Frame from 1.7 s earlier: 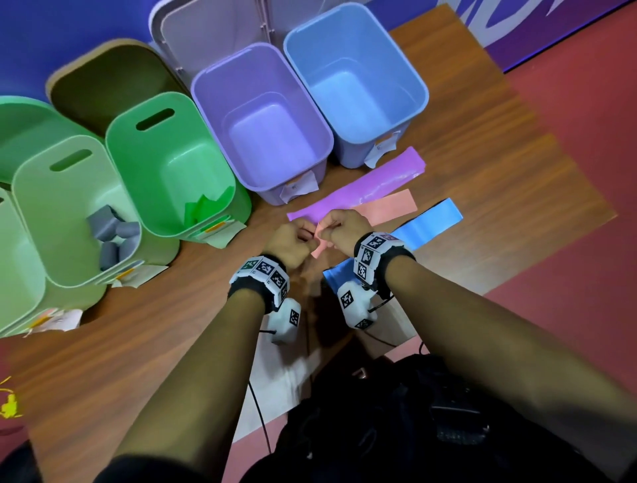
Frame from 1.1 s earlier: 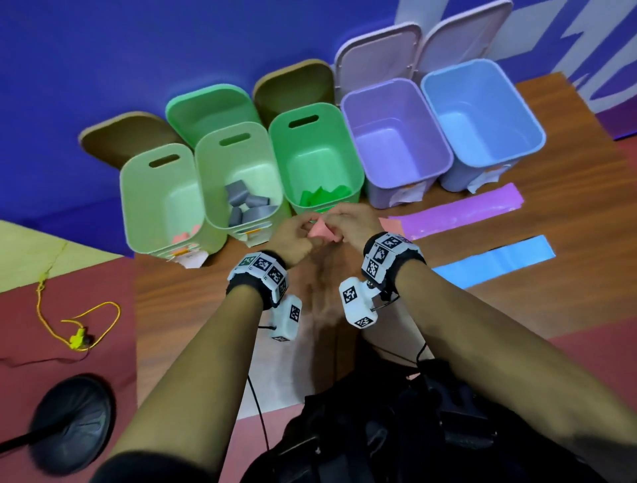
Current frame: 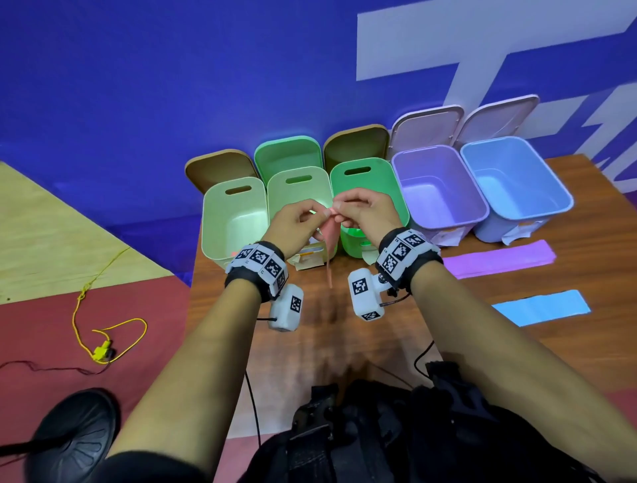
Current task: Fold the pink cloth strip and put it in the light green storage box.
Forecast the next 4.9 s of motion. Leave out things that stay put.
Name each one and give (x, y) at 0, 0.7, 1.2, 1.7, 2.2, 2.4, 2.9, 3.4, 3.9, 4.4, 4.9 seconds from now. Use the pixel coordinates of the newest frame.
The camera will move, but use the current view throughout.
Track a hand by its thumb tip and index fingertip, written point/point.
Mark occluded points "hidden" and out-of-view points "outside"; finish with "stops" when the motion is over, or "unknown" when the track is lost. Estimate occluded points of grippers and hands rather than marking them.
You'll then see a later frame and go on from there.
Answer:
pink cloth strip: (329, 237) (338, 259) (339, 268) (346, 266) (350, 261) (352, 266) (355, 265) (355, 260) (352, 252) (350, 262) (346, 259)
left hand: (329, 210)/(328, 219) (331, 227)/(327, 230) (332, 252)/(332, 244) (334, 245)/(335, 241) (340, 244)/(340, 237) (340, 242)/(341, 237) (341, 245)/(340, 237) (339, 238)/(340, 233) stops
right hand: (337, 210)/(335, 205) (340, 227)/(340, 225) (343, 251)/(343, 243) (340, 246)/(342, 239) (347, 243)/(349, 239) (349, 244)/(350, 234) (348, 239)/(348, 233) (355, 239)/(354, 231) stops

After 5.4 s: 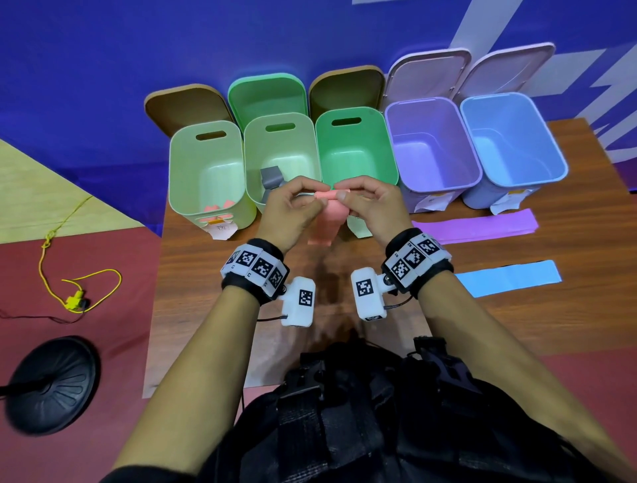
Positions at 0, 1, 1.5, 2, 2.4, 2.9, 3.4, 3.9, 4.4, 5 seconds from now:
pink cloth strip: (328, 218) (334, 222) (339, 217) (337, 214) (339, 212) (335, 209) (335, 206) (336, 199) (332, 196) (324, 196)
left hand: (324, 202)/(326, 194) (329, 202)/(327, 190) (328, 199)/(328, 189) (328, 198)/(326, 187) (328, 199)/(328, 189) (333, 190)/(329, 187) (329, 194)/(325, 191) (333, 194)/(331, 189) (331, 200)/(328, 192) (326, 202)/(322, 194)

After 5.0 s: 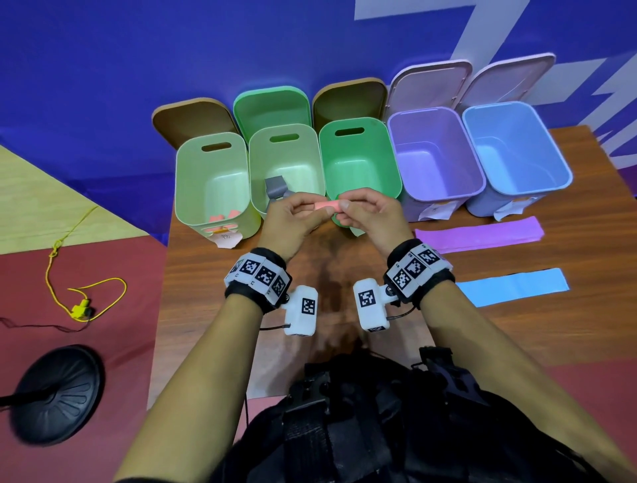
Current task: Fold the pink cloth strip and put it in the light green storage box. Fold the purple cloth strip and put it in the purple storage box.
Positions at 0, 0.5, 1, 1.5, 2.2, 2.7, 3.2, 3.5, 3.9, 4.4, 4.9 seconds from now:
pink cloth strip: (328, 206) (300, 204) (247, 200) (221, 210) (231, 214) stops
purple cloth strip: (479, 236) (479, 236) (479, 236) (479, 236) (479, 236) (479, 236) (479, 236) (483, 234) (491, 231) (456, 234) (437, 218)
left hand: (330, 212)/(326, 204) (298, 211)/(294, 211) (243, 204)/(239, 200) (215, 211)/(213, 207) (280, 215)/(284, 213) (389, 238)/(395, 236) (410, 239)/(424, 230) (414, 237)/(425, 234) (426, 234)/(436, 227) (446, 206)/(449, 200) (432, 184)/(434, 169)
right hand: (342, 207)/(340, 201) (308, 207)/(306, 198) (254, 210)/(249, 195) (236, 205)/(230, 198) (305, 213)/(294, 209) (409, 238)/(405, 232) (427, 242)/(423, 239) (416, 246)/(420, 239) (437, 233)/(435, 231) (462, 206)/(463, 199) (448, 179)/(451, 168)

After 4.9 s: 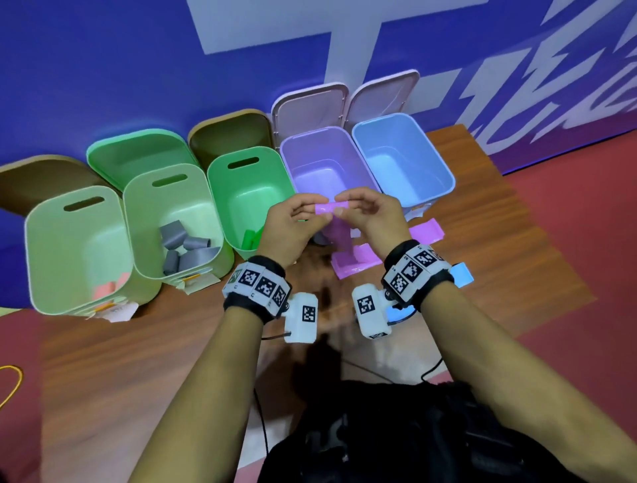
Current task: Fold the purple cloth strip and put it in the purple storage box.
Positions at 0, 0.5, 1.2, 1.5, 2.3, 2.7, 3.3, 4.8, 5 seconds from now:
purple cloth strip: (343, 246) (347, 226) (353, 233) (348, 230) (347, 230) (348, 229) (349, 220) (357, 216) (351, 218)
left hand: (326, 218)/(325, 204) (336, 193)/(335, 178) (352, 194)/(356, 185) (350, 192)/(355, 185) (347, 192)/(352, 184) (348, 196)/(354, 188) (349, 193)/(349, 184) stops
right hand: (339, 212)/(339, 201) (352, 185)/(352, 175) (372, 188)/(369, 180) (365, 186)/(362, 179) (362, 190)/(360, 179) (361, 190)/(360, 186) (366, 188)/(362, 179) stops

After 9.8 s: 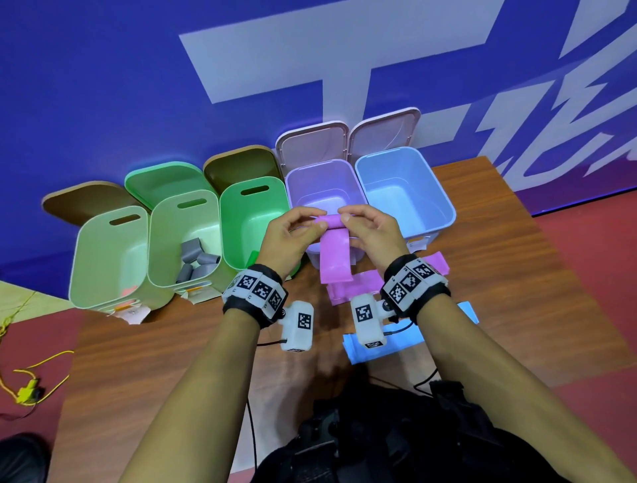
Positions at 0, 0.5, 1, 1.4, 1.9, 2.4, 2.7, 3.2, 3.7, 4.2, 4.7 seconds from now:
purple cloth strip: (334, 246) (336, 236) (335, 237) (333, 227) (334, 226) (333, 224) (333, 225) (333, 224) (329, 233) (322, 232) (316, 232)
left hand: (325, 226)/(323, 217) (322, 224)/(322, 215) (323, 227)/(322, 217) (324, 225)/(324, 215) (326, 224)/(324, 215) (328, 230)/(326, 219) (329, 229)/(327, 218) (328, 231)/(329, 224) (322, 238)/(319, 236) (317, 246)/(318, 243) (326, 265)/(324, 270)
right hand: (344, 219)/(340, 214) (341, 218)/(338, 210) (343, 220)/(338, 211) (342, 223)/(338, 213) (343, 225)/(340, 214) (345, 225)/(342, 216) (346, 227)/(343, 218) (343, 230)/(341, 217) (338, 233)/(340, 228) (340, 237)/(338, 235) (350, 262)/(345, 259)

